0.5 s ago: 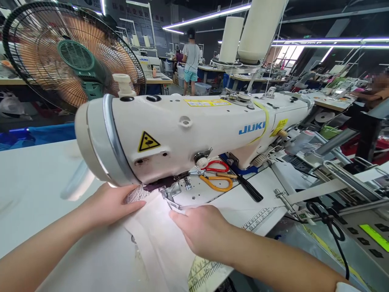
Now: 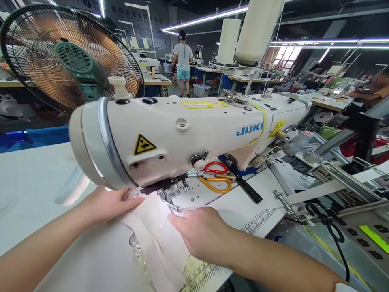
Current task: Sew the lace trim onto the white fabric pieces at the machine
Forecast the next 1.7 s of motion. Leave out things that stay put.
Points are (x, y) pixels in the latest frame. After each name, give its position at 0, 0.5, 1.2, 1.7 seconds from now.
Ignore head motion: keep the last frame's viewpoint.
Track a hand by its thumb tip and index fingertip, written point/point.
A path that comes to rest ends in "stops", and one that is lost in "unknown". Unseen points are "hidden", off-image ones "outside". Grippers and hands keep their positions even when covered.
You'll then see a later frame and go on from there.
white fabric piece with lace trim: (157, 234) (146, 217) (140, 207) (134, 200)
right hand: (186, 237)/(173, 227) (199, 245)/(185, 244) (195, 239)/(183, 238) (185, 231)/(175, 223)

